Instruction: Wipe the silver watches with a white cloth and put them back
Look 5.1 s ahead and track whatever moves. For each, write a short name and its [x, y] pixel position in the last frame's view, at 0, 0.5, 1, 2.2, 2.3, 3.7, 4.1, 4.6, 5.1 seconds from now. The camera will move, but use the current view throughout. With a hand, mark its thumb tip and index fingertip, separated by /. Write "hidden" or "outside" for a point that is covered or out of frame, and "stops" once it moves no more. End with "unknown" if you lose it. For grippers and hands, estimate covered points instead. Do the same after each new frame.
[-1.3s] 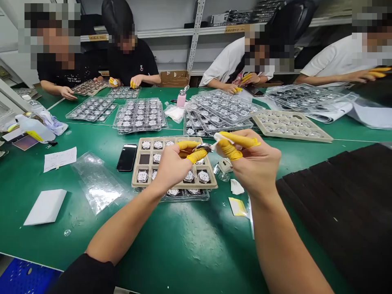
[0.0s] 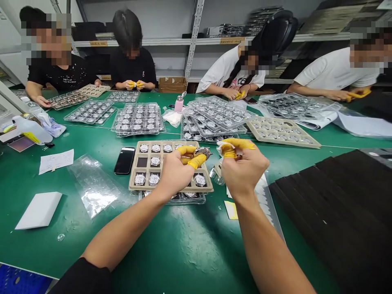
white cloth: [220, 147] [217, 146] [196, 152] [212, 144] [206, 147] [204, 149] [206, 149] [206, 149] [230, 141]
silver watch: [203, 153] [194, 150] [193, 155] [195, 145] [197, 147] [193, 143] [183, 140] [192, 152] [142, 153]
left hand: [207, 161]/[199, 151] [195, 154]/[192, 148] [194, 162]/[198, 155] [200, 150]/[192, 143] [203, 153]/[198, 145] [202, 149]/[193, 142] [192, 146]/[183, 142] [204, 156]/[194, 150] [148, 154]/[149, 149]
right hand: [225, 147]/[219, 145] [214, 143]/[215, 139] [207, 157]/[197, 153] [211, 147]/[212, 144] [206, 149]/[207, 145] [205, 147]/[204, 144] [206, 149]/[206, 148] [196, 152]/[199, 154] [229, 137]/[236, 138]

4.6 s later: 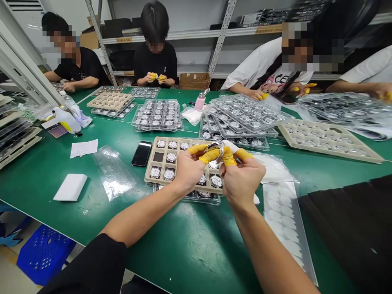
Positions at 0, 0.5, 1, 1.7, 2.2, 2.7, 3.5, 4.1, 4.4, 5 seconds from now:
white cloth: [228, 148] [258, 142] [245, 149] [255, 158] [261, 163] [271, 158] [222, 165] [232, 158] [236, 164] [238, 162]
silver watch: [215, 149] [160, 147] [156, 155] [159, 156] stops
silver watch: hidden [208, 149] [208, 149] [211, 147] [215, 150] [218, 158] [212, 168] [225, 159] [226, 155] [223, 156]
left hand: [226, 154]/[215, 148] [166, 149]/[166, 144] [155, 153]/[161, 152] [208, 147]/[209, 145] [221, 154]/[215, 146] [224, 164]/[222, 156] [217, 169]/[220, 167] [226, 165]/[228, 156] [234, 163]/[226, 153] [224, 163]/[223, 153]
right hand: [217, 150]/[219, 152] [258, 137]/[265, 139] [239, 147]/[250, 146] unknown

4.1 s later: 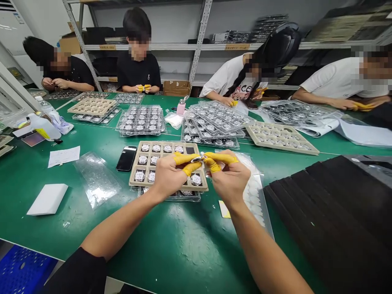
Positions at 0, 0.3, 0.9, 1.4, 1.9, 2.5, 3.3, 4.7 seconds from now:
white cloth: [204, 158] [206, 163] [210, 161] [199, 163] [208, 161] [213, 159] [226, 158] [232, 152]
silver watch: [198, 159] [198, 155] [197, 156] [194, 163] [195, 157] [192, 152] [196, 163] [191, 153]
left hand: [200, 164]/[200, 156] [205, 161]/[199, 154] [198, 162]/[198, 154] [195, 166]/[200, 158] [200, 163]/[197, 156] [202, 160]/[192, 152] [201, 168]/[195, 162] [176, 153]/[180, 148]
right hand: [209, 157]/[207, 155] [210, 155]/[211, 151] [218, 163]/[208, 157] [209, 165]/[200, 159] [216, 159]/[210, 154] [213, 158]/[215, 149] [233, 145]/[232, 148] [230, 153]/[235, 144]

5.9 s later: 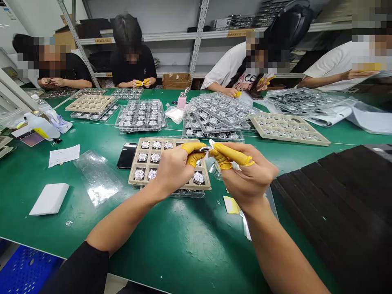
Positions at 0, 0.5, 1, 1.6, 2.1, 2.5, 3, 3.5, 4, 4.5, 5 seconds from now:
white cloth: [212, 147] [215, 146] [212, 149] [217, 148] [220, 153] [217, 144] [217, 147] [232, 142] [229, 149] [222, 153] [221, 157]
left hand: [196, 156]/[206, 148] [200, 158]/[209, 149] [205, 153]/[203, 147] [207, 157]/[210, 147] [204, 159]/[208, 151] [209, 154]/[208, 145] [210, 155]/[208, 145] [209, 151]/[204, 144] [212, 158]/[205, 149] [210, 155]/[201, 146] [213, 163]/[208, 152]
right hand: [217, 155]/[213, 150] [224, 157]/[216, 150] [226, 155]/[216, 150] [222, 149]/[221, 147] [234, 155]/[223, 147] [217, 151]/[221, 144] [221, 154]/[226, 146] [228, 148]/[236, 144] [233, 148]/[236, 139] [229, 155]/[229, 149] [218, 153]/[215, 148]

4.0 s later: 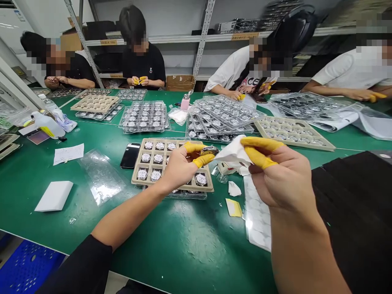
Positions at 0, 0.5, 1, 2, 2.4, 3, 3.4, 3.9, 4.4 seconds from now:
white cloth: [233, 152] [225, 155] [224, 160] [212, 149] [214, 148] [219, 148] [214, 150] [209, 151] [222, 149]
silver watch: [209, 151] [204, 148] [208, 155] [203, 152] [209, 155] [211, 154] [208, 156] [203, 159] [204, 147]
left hand: [215, 160]/[209, 151] [214, 157]/[204, 148] [216, 165]/[211, 154] [212, 160]/[209, 151] [214, 161]/[212, 152] [214, 160]/[214, 151] [209, 160]/[214, 152] [205, 161]/[212, 155] [214, 154]/[207, 146]
right hand: [237, 150]/[240, 142] [232, 157]/[232, 151] [221, 155]/[219, 150] [218, 158]/[214, 152] unknown

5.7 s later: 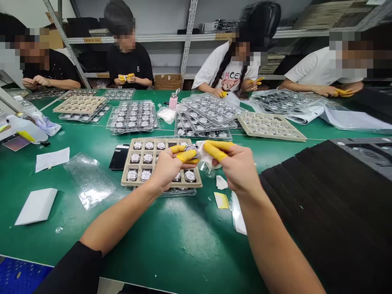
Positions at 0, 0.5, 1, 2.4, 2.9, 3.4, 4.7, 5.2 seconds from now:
white cloth: [205, 152] [198, 150] [193, 152] [204, 153] [232, 147] [234, 154] [193, 157] [192, 157]
silver watch: [192, 151] [208, 150] [189, 156] [183, 145] [174, 147] stops
silver watch: [160, 146] [160, 146] [160, 146] hidden hidden [160, 147] [186, 160] [187, 160]
left hand: [196, 158]/[189, 151] [200, 157]/[185, 149] [190, 160]/[193, 153] [188, 149]/[184, 144] [174, 146]/[172, 143] [157, 149]/[162, 145] [186, 159]/[197, 154] [186, 160]/[196, 157]
right hand: [204, 149]/[203, 145] [201, 147]/[195, 147] [199, 157]/[191, 152] [206, 152]/[204, 151] [244, 142]/[247, 135] [242, 156]/[231, 149] [208, 160]/[194, 152] [206, 159]/[196, 150]

